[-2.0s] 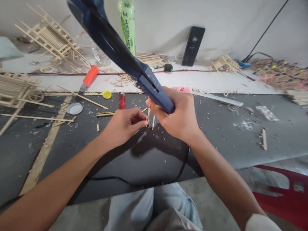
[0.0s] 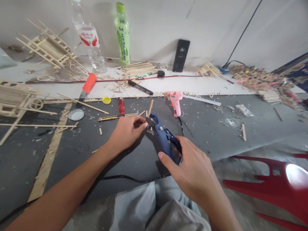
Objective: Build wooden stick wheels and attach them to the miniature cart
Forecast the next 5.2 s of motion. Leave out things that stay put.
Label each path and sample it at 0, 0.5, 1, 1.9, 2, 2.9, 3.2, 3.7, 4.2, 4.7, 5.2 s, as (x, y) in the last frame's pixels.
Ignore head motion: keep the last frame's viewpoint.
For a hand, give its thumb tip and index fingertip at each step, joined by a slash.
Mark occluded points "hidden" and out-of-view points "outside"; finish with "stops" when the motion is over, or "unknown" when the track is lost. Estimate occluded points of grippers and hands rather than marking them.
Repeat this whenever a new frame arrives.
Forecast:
blue cutter: (164, 138) (156, 139) (153, 140) (152, 140) (154, 137) (152, 123) (150, 122) (151, 123) (149, 122) (159, 74) (164, 79)
wooden stick: (150, 110) (150, 112) (151, 113) (151, 111) (151, 110) (134, 113) (132, 109) (134, 108) (130, 97) (148, 110) (151, 115)
left hand: (147, 124)/(147, 126) (144, 125)/(147, 127) (146, 126)/(146, 129) (146, 126)/(145, 129) (147, 126)/(147, 126) (137, 109)/(143, 117) (135, 106)/(141, 115) (138, 108)/(142, 116) (132, 100)/(131, 110) (151, 117)/(150, 128) (137, 111)/(138, 108)
right hand: (164, 151)/(170, 146) (159, 151)/(169, 155) (154, 153)/(162, 159) (150, 156)/(156, 156) (156, 150)/(161, 153) (158, 129)/(168, 131) (152, 128)/(165, 128) (162, 128)/(165, 130) (162, 128)/(168, 131) (147, 101)/(150, 104) (154, 106)/(156, 110)

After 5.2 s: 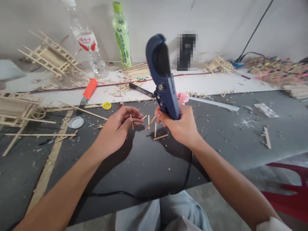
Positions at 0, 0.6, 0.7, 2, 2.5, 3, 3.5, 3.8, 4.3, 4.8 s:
blue cutter: (165, 80) (137, 102) (137, 101) (160, 149) (156, 149) (154, 149) (152, 149) (152, 149) (153, 148) (151, 144)
left hand: (136, 117)/(138, 114) (150, 130)/(150, 124) (150, 130)/(148, 125) (144, 129)/(137, 108) (143, 130)/(136, 106) (144, 132)/(138, 104) (144, 131)/(139, 105) (144, 130)/(142, 104) (143, 131)/(142, 104) (142, 130)/(139, 106)
right hand: (154, 112)/(157, 117) (146, 122)/(147, 125) (145, 122)/(147, 124) (161, 162)/(171, 162) (157, 160)/(169, 169) (152, 162)/(162, 171) (151, 163)/(159, 173) (151, 162)/(163, 172) (153, 161)/(163, 170) (151, 160)/(157, 167)

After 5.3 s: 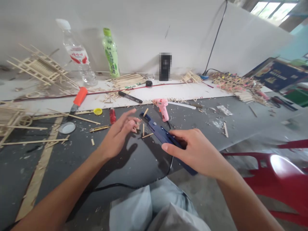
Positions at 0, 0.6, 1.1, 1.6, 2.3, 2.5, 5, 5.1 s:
blue cutter: (163, 135) (155, 130) (153, 129) (149, 133) (181, 128) (189, 125) hidden hidden
wooden stick: (145, 113) (132, 126) (130, 132) hidden hidden hidden hidden hidden
left hand: (135, 121)/(137, 112) (140, 120)/(140, 121) (137, 118)/(141, 122) (136, 120)/(137, 127) (112, 89)/(108, 96) (110, 93)/(107, 96) (124, 82)/(124, 82) (128, 79)/(127, 81)
right hand: (162, 143)/(176, 152) (163, 134)/(159, 132) (163, 133)/(166, 134) (165, 137)/(163, 137) (189, 131)/(190, 132) (194, 129)/(193, 125) unknown

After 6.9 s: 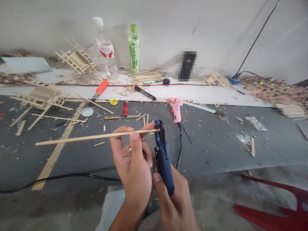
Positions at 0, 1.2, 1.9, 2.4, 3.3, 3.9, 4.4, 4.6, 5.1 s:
blue cutter: (163, 157) (180, 73) (177, 83) (178, 80) (171, 86) (183, 93) (165, 144) (159, 145) (156, 146)
long wooden stick: (98, 137) (160, 94) (160, 101) (157, 102) (154, 107) (157, 108) (156, 105) stops
left hand: (135, 129)/(133, 136) (154, 119)/(154, 124) (138, 112)/(142, 112) (149, 122)/(149, 120) (149, 128)/(149, 129) (148, 128)/(148, 130) (148, 129)/(149, 130) (147, 128)/(148, 132) (147, 129)/(148, 133)
right hand: (155, 172)/(152, 181) (162, 93)/(160, 93) (157, 103)/(158, 104) (154, 105)/(156, 106) (146, 110)/(151, 111) (183, 117)/(169, 116) (163, 156)/(173, 152) (158, 154)/(168, 154) (155, 157)/(165, 166)

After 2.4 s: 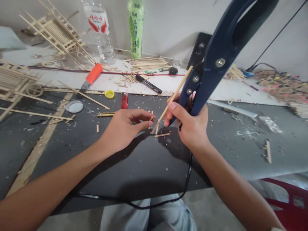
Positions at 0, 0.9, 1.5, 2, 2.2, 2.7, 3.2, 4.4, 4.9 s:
blue cutter: (214, 64) (204, 73) (230, 87) (176, 150) (168, 152) (166, 155) (163, 157) (175, 143) (172, 131)
long wooden stick: (173, 98) (165, 104) (166, 104) (165, 100) (166, 103) (166, 100) (166, 99) (174, 87) (166, 83)
left hand: (156, 123)/(155, 120) (155, 131)/(155, 131) (154, 130)/(154, 132) (154, 131)/(154, 131) (153, 130)/(154, 134) (153, 131)/(153, 135) (152, 132)/(150, 138) (154, 116)/(160, 121) (158, 118)/(155, 118)
right hand: (167, 102)/(170, 103) (159, 110)/(163, 111) (228, 128)/(193, 121) (174, 169)/(184, 160) (168, 166)/(179, 163) (166, 172)/(179, 184) (162, 174)/(174, 185) (179, 162)/(183, 161) (181, 144)/(187, 143)

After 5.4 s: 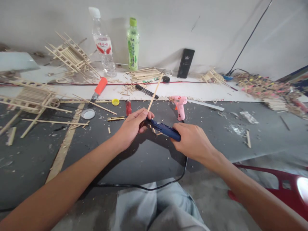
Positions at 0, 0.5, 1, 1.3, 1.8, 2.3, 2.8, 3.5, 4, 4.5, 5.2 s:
blue cutter: (164, 129) (162, 129) (163, 125) (193, 100) (190, 79) (179, 81) (177, 82) (140, 109) (176, 114) (171, 145) (164, 144)
long wooden stick: (154, 96) (153, 95) (138, 82) (145, 93) (165, 112) (162, 115) (162, 116) (157, 115) stops
left hand: (150, 109)/(149, 120) (149, 110)/(147, 120) (144, 103)/(144, 112) (146, 107)/(147, 116) (151, 121)/(154, 122) (142, 116)/(143, 112) (152, 114)/(148, 114) (155, 125)/(155, 133) (155, 126)/(153, 112) (156, 127)/(144, 103) (151, 128)/(146, 104)
right hand: (175, 136)/(176, 137) (173, 135)/(175, 136) (176, 134)/(179, 137) (173, 123)/(170, 121) (168, 97)/(170, 101) (165, 106)/(166, 105) (164, 106)/(165, 107) (160, 124)/(154, 115) (177, 136)/(174, 117) (171, 158)/(176, 146) (164, 156)/(171, 158)

